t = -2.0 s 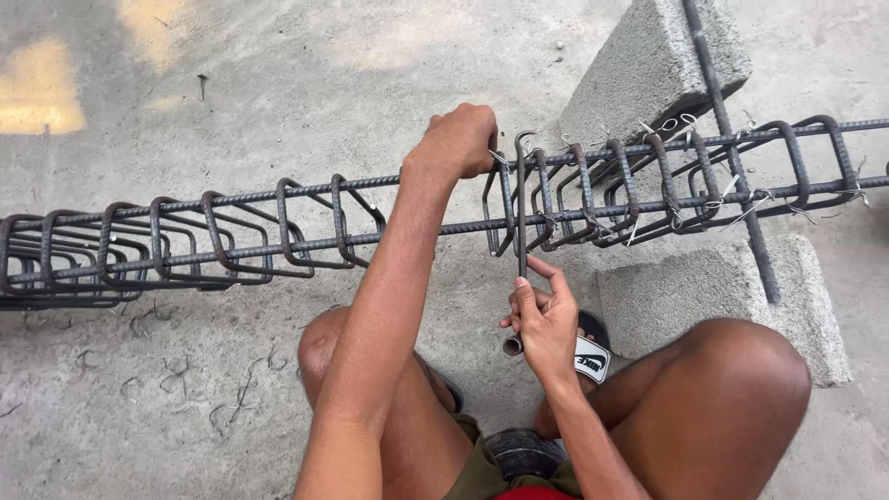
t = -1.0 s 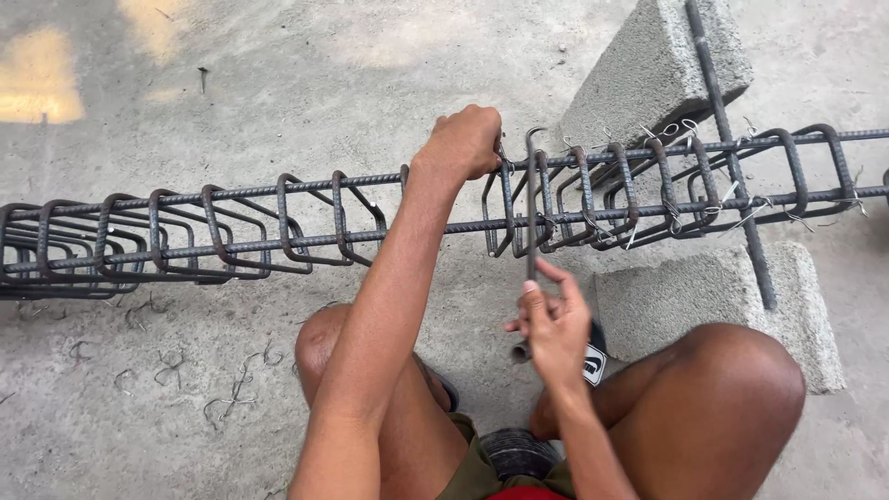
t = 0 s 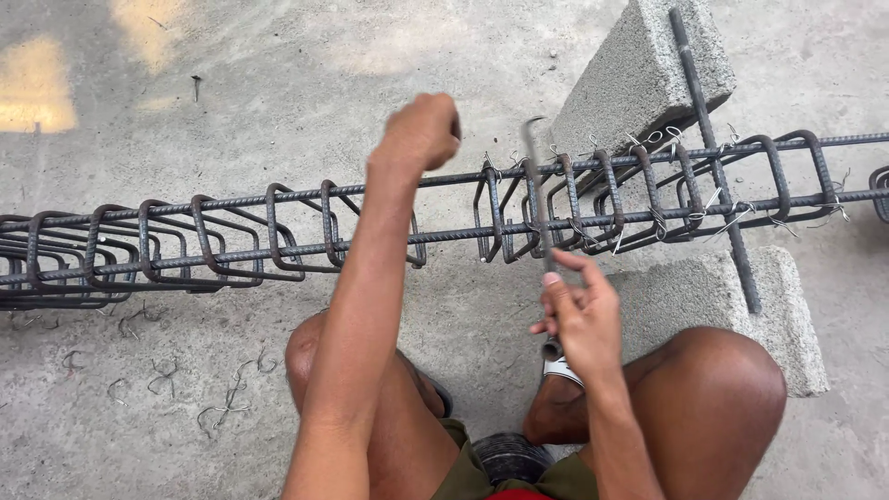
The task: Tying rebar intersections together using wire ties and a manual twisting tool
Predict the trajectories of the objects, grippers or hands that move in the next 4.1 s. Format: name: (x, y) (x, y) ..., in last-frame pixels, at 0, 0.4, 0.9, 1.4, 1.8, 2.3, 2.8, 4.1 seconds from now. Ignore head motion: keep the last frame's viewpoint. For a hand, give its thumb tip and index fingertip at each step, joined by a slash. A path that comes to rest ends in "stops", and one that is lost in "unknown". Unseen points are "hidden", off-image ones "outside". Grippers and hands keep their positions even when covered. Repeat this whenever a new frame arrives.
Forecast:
metal hook twisting tool: (543, 233) (491, 233) (484, 240) (522, 251) (528, 260) (557, 255) (730, 213) (755, 229)
left hand: (453, 146)/(454, 146) (445, 111)/(437, 118) (452, 117)/(441, 127) (511, 144)/(494, 137) (513, 173)/(488, 162) (500, 159)/(479, 150) (267, 333)/(280, 352) (295, 384)/(281, 371)
right hand: (554, 274)/(552, 251) (497, 273)/(496, 254) (491, 283)/(491, 263) (523, 291)/(526, 271) (532, 303)/(535, 282) (563, 300)/(567, 277) (731, 284)/(742, 252) (752, 300)/(760, 268)

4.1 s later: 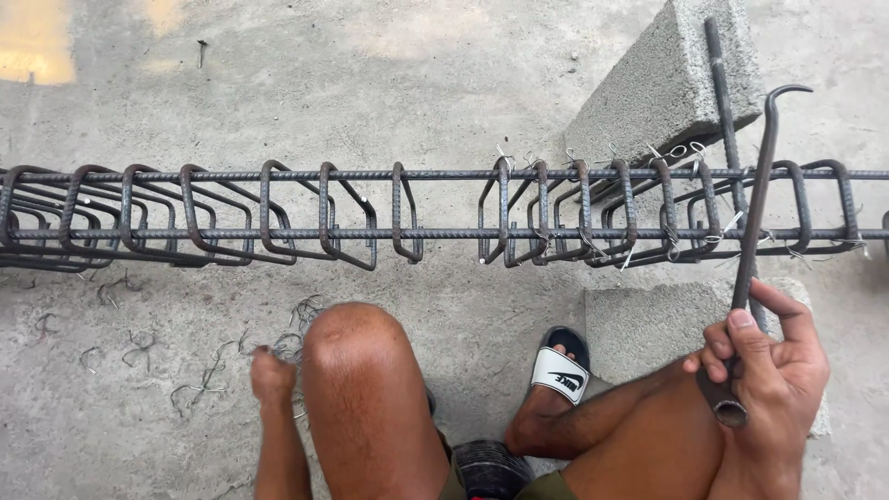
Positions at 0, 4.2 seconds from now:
left hand: (280, 366)/(267, 351) (325, 340)/(321, 352)

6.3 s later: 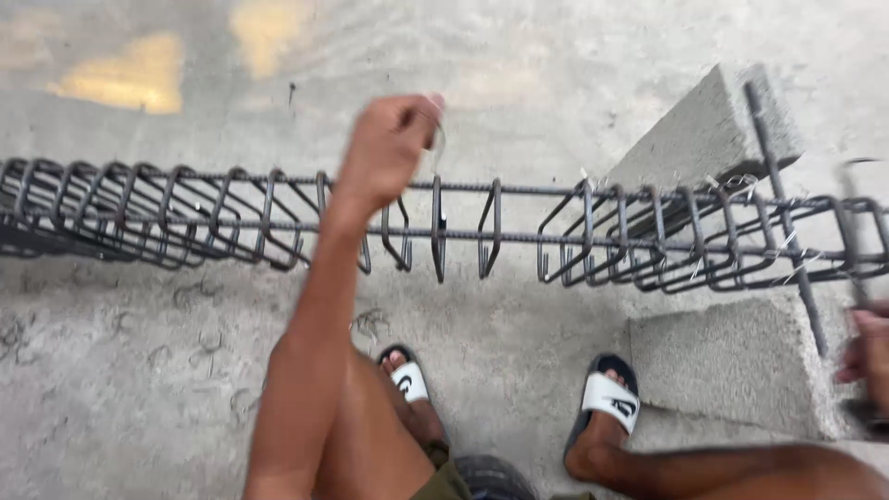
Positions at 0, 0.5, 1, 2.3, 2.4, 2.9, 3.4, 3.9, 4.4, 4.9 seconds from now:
metal hook twisting tool: (858, 285) (492, 294) (492, 267) (524, 273) (534, 267) (543, 262) (542, 270) (553, 263) stops
rectangular rebar stirrup: (492, 228) (492, 228) (501, 236) (527, 240) (532, 239) (537, 238) (537, 241) stops
thin wire tie: (439, 136) (418, 143) (430, 156) (449, 158) (447, 157) (443, 158) (451, 161) (453, 162) hidden hidden
left hand: (435, 99)/(433, 143) (429, 130)/(422, 162) (444, 141)/(434, 172) (465, 149)/(452, 174) (462, 147)/(450, 173) (458, 148)/(446, 172) (466, 151)/(454, 175) (467, 154)/(456, 177) (487, 154)/(477, 177) (488, 156)/(477, 177)
right hand: (868, 315)/(863, 308) (496, 327)/(498, 295) (496, 291)/(497, 274) (530, 298)/(528, 281) (539, 289)/(539, 272) (545, 287)/(547, 270) (545, 295)/(546, 277) (554, 289)/(557, 271) stops

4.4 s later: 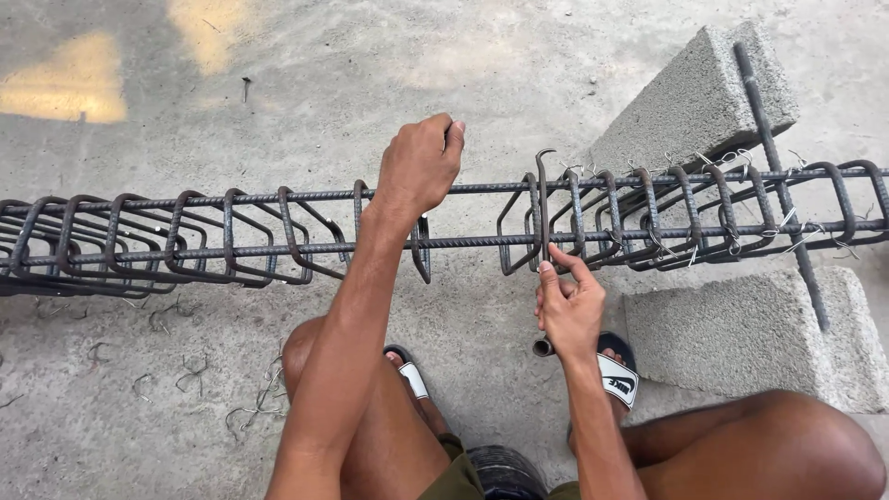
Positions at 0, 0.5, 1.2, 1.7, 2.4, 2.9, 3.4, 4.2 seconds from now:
metal hook twisting tool: (545, 247) (545, 244) (689, 253) (866, 290) (860, 291) (849, 294) (863, 295) (863, 295)
thin wire tie: hidden hidden hidden hidden (469, 153) (474, 150) (558, 173) (596, 151)
left hand: (459, 127)/(450, 153) (460, 129)/(451, 153) (471, 133)/(459, 159) (493, 158)/(488, 174) (477, 151)/(473, 173) (494, 148)/(490, 171) (562, 148)/(569, 183) (604, 133)/(605, 167)
right hand: (550, 266)/(552, 246) (549, 264)/(549, 246) (676, 308)/(704, 269) (868, 317)/(873, 301) (865, 315)/(872, 304) (853, 314)/(867, 306) (637, 208)/(635, 174) (587, 162)/(595, 152)

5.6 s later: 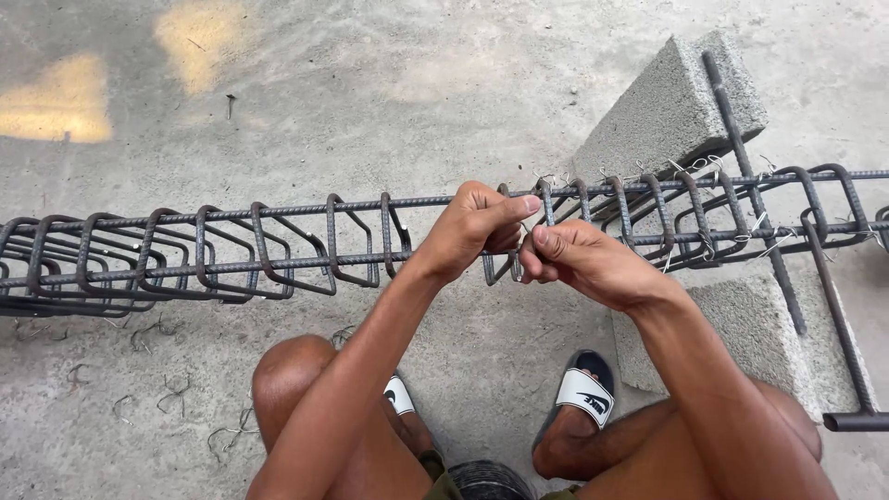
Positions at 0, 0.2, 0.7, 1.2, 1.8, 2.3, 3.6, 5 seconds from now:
thin wire tie: (526, 231) (530, 234) (531, 236) (528, 240) (531, 244) (534, 249) (542, 230) (530, 220)
left hand: (531, 201)/(476, 235) (538, 206)/(480, 244) (544, 206)/(489, 243) (546, 200)/(492, 244) (554, 206)/(496, 251) (566, 219)/(504, 262) (537, 222)/(529, 254) (520, 201)/(523, 230)
right hand: (540, 222)/(537, 273) (544, 223)/(553, 278) (545, 225)/(559, 276) (540, 236)/(539, 285) (544, 241)/(546, 294) (544, 245)/(565, 301) (548, 229)/(550, 265) (535, 243)/(532, 241)

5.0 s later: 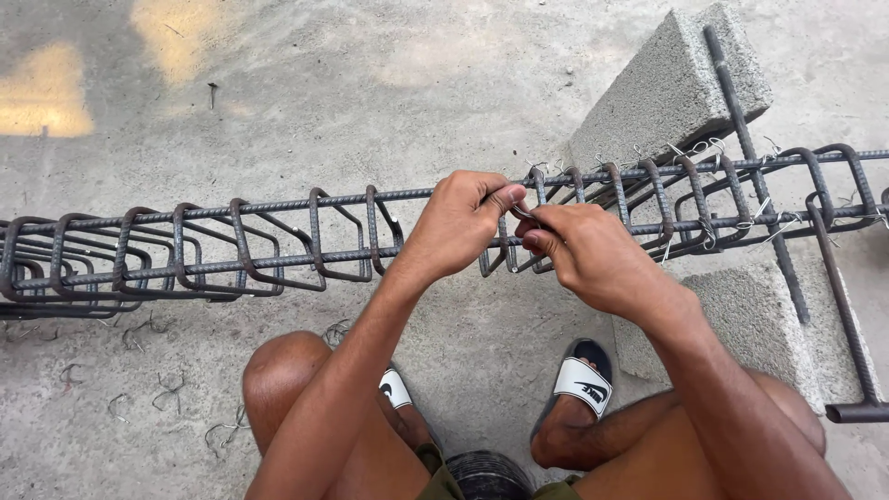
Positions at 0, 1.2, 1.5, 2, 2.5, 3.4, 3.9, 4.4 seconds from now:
thin wire tie: (525, 211) (535, 205) (539, 217) (540, 197) (537, 215) (541, 205) (529, 218) (530, 196)
left hand: (514, 192)/(518, 223) (518, 173)/(524, 206) (521, 188)/(524, 217) (517, 173)/(514, 216) (537, 195)/(521, 226) (535, 180)/(531, 218) (531, 193)/(517, 228) (511, 165)/(507, 207)
right hand: (531, 235)/(528, 233) (557, 218)/(531, 243) (558, 228)/(552, 271) (560, 209)/(561, 233) (543, 212)/(550, 267) (544, 224)/(548, 248) (526, 250)/(528, 258) (550, 228)/(555, 206)

